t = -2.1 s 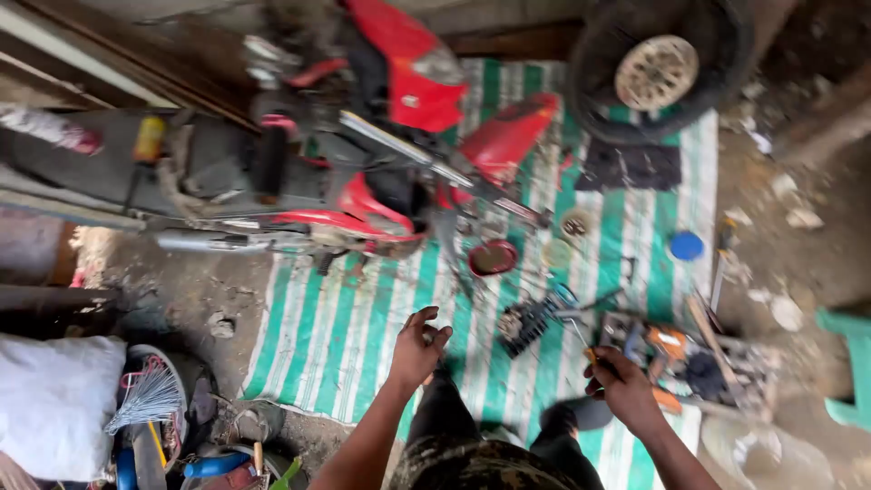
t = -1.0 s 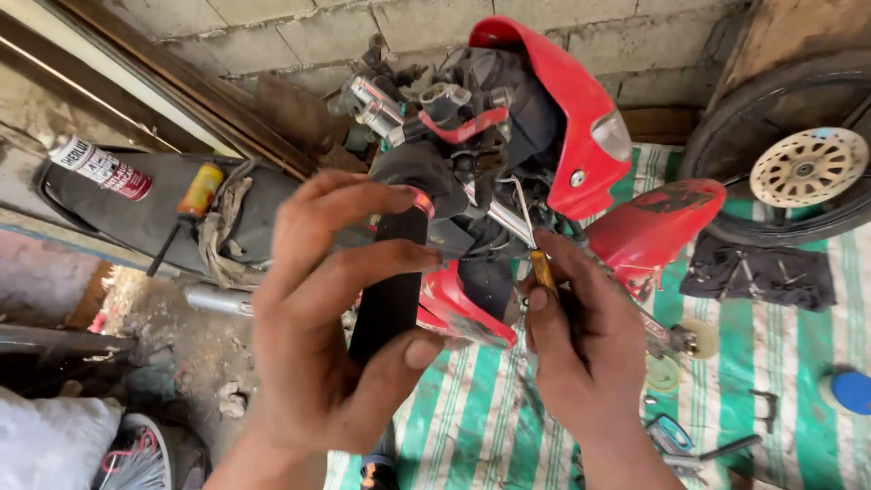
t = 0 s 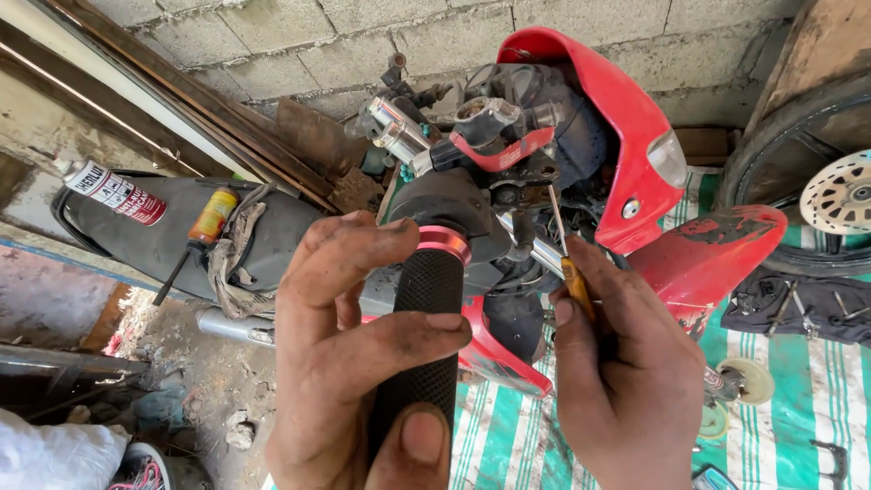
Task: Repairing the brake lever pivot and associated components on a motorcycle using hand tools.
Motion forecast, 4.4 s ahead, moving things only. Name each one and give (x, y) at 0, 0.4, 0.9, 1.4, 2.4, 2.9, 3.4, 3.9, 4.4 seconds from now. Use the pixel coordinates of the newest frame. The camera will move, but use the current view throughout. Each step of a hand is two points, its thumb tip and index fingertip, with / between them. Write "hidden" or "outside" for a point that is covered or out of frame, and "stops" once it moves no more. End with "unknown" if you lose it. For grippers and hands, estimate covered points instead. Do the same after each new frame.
hook pick with yellow and black handle: (572, 274) (559, 270) (555, 268) (566, 262) (577, 268) (549, 269) (534, 231) (533, 246) (550, 264)
left hand: (415, 428)/(461, 336) (389, 417)/(449, 331) (383, 419)/(452, 319) (400, 414)/(471, 333) (409, 397)/(448, 349) (406, 400)/(465, 340) (398, 395)/(465, 338) (396, 396)/(463, 352) (415, 412)/(473, 341)
right hand: (568, 301)/(572, 247) (558, 304)/(560, 245) (555, 301)/(555, 240) (569, 297)/(564, 239) (582, 309)/(573, 245) (550, 301)/(552, 243) (517, 311)/(537, 241) (531, 304)/(533, 243) (550, 297)/(541, 237)

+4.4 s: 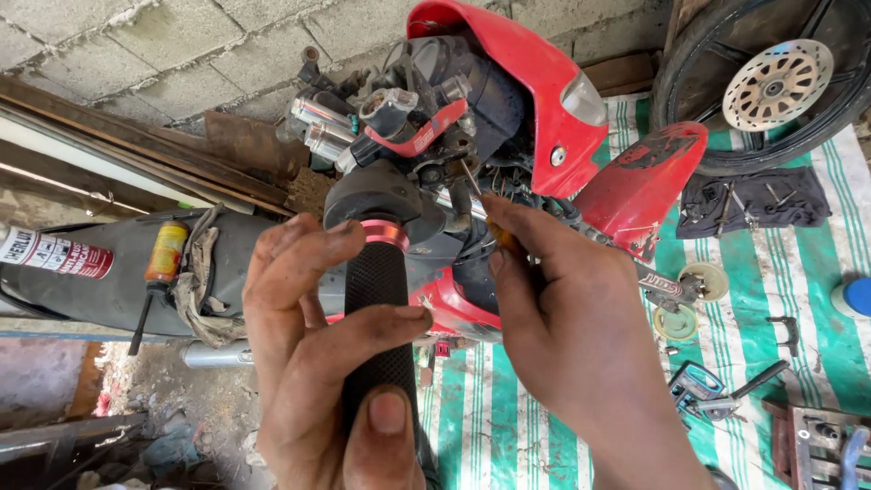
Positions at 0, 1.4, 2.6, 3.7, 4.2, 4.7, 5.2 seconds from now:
hook pick with yellow and black handle: (497, 227) (501, 224) (464, 201) (462, 199) (470, 233) (500, 237) (521, 218)
left hand: (371, 404)/(425, 322) (312, 42)/outside (327, 57)/outside (337, 70)/(356, 28) (342, 71)/(353, 25) (356, 81)/(362, 40) (364, 74)/(353, 22)
right hand: (503, 259)/(484, 203) (502, 260)/(495, 200) (467, 258)/(458, 206) (456, 282)/(466, 216) (469, 268)/(463, 210) (505, 264)/(481, 214) (533, 255)/(508, 197)

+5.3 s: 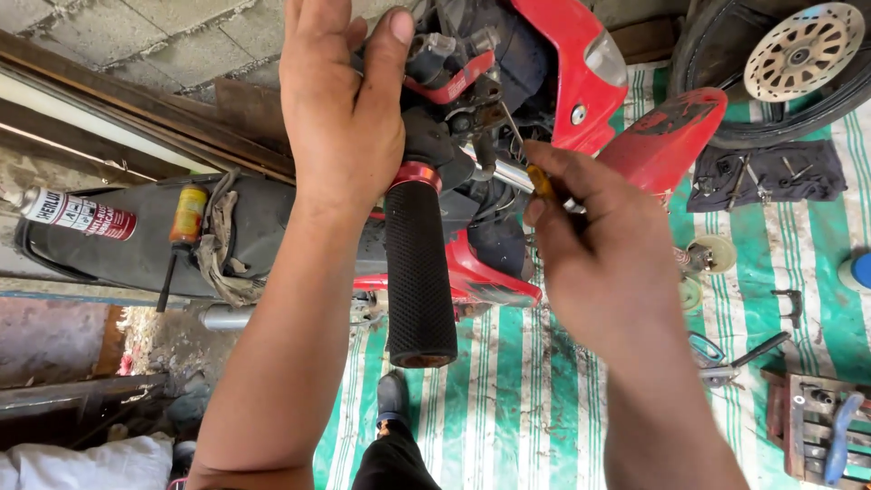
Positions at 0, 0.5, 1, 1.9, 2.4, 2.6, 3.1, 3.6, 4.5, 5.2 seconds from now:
hook pick with yellow and black handle: (535, 174) (491, 154) (518, 173) (531, 155) (540, 144) (543, 139) (543, 149) (545, 146) (540, 167) (544, 171)
left hand: (394, 18)/outside (395, 29)/outside (395, 26)/outside (405, 25)/outside (410, 35)/(411, 8) (411, 36)/(412, 9) (419, 39)/(416, 14) (416, 38)/(415, 24) (411, 33)/(409, 22) (418, 39)/(413, 21)
right hand: (537, 207)/(524, 150) (495, 208)/(489, 155) (519, 200)/(507, 153) (540, 174)/(512, 144) (559, 156)/(517, 132) (563, 151)/(518, 129) (566, 161)/(523, 136) (547, 156)/(520, 141) (546, 181)/(523, 154) (549, 186)/(529, 160)

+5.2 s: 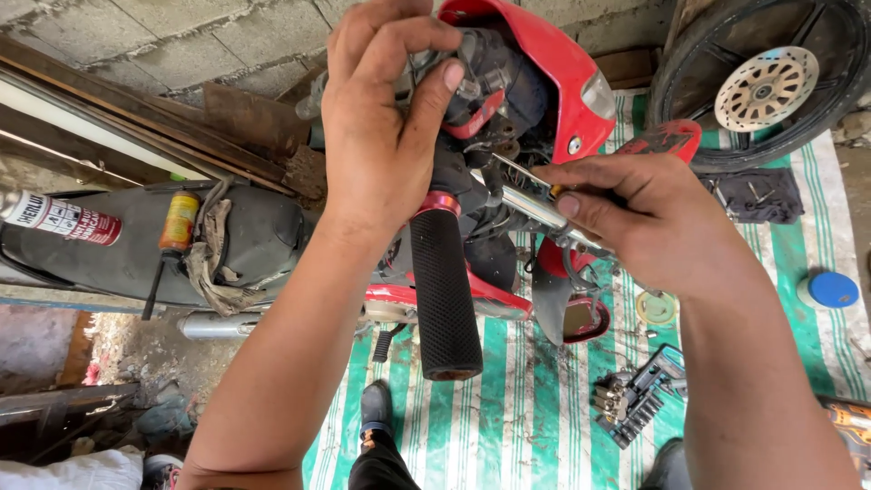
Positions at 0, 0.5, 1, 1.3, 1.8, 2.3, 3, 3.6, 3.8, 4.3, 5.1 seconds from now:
hook pick with yellow and black handle: (555, 189) (555, 197) (558, 200) (576, 174) (607, 280) (572, 180) (535, 175) (538, 147) (529, 153) (546, 157) (539, 158)
left hand: (454, 64)/(452, 48) (452, 65)/(453, 44) (483, 169)/(470, 163) (478, 135)/(473, 165) (452, 152)/(439, 186) (383, 232)/(373, 215) (464, 335)/(462, 312) (458, 350)/(464, 339) (460, 352)/(468, 344) (437, 366)/(448, 360) (444, 369)/(455, 361)
right hand: (561, 203)/(541, 179) (568, 214)/(544, 183) (571, 226)/(545, 191) (598, 194)/(557, 163) (617, 305)/(602, 282) (536, 170)/(541, 141) (536, 159)/(524, 148) (542, 135)/(526, 129) (526, 155)/(526, 144) (531, 151)/(524, 146) (515, 165)/(516, 168)

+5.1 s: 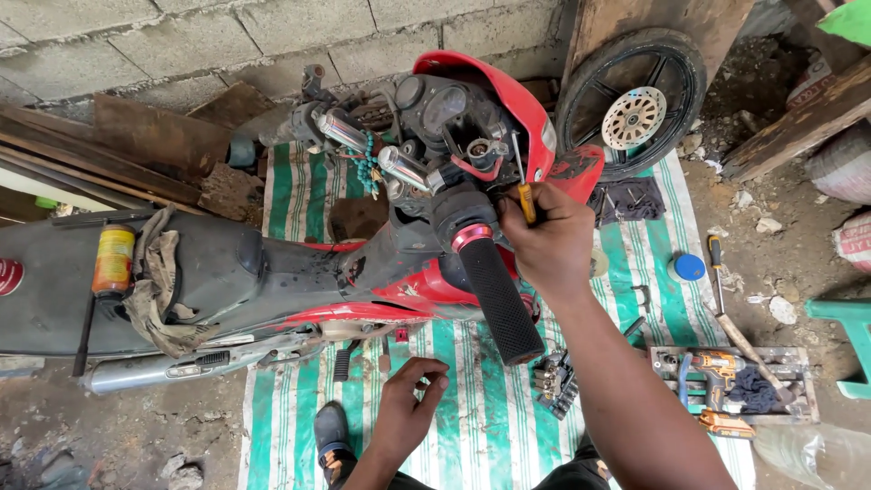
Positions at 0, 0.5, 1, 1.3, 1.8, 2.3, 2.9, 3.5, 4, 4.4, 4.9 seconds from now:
hook pick with yellow and black handle: (525, 196) (524, 221) (525, 230) (528, 223) (539, 225) (580, 250) (583, 242) (542, 231) (543, 243) (545, 250) (535, 256)
left hand: (444, 378)/(449, 370) (439, 409)/(423, 355) (503, 364)/(475, 282) (503, 362)/(472, 279) (499, 363)/(465, 284) (522, 348)/(499, 270) (489, 208)/(481, 211) (490, 212)/(503, 209) (483, 228)/(496, 224) (488, 233)/(499, 234) (488, 246)/(493, 246)
right hand: (506, 202)/(507, 204) (506, 234)/(508, 237) (506, 242)/(504, 242) (514, 240)/(513, 243) (514, 240)/(519, 245) (585, 265)/(580, 279) (589, 261)/(569, 236) (554, 248)/(533, 234) (554, 255)/(534, 244) (559, 263)/(536, 254) (547, 273)/(532, 258)

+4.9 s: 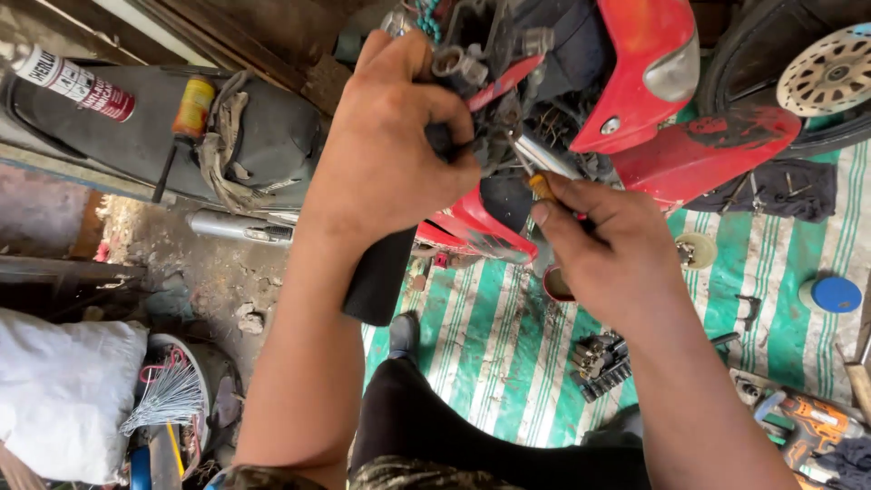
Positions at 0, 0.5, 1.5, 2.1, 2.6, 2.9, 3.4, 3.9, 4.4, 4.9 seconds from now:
hook pick with yellow and black handle: (539, 184) (552, 177) (564, 152) (580, 134) (582, 124) (587, 115) (588, 116) (583, 115) (583, 125) (575, 139)
left hand: (457, 142)/(460, 142) (455, 154)/(464, 154) (482, 116)/(481, 118) (502, 94)/(502, 95) (503, 92)/(506, 93) (500, 96)/(505, 96) (497, 105)/(505, 100) (496, 112)/(504, 105) (503, 110)/(508, 111) (503, 111)/(504, 105)
right hand: (543, 206)/(538, 188) (555, 197)/(543, 197) (571, 174)/(556, 159) (586, 157)/(566, 140) (591, 142)/(573, 128) (599, 133)/(571, 127) (599, 136)/(577, 118) (601, 130)/(574, 116) (589, 143)/(569, 135) (586, 158)/(566, 143)

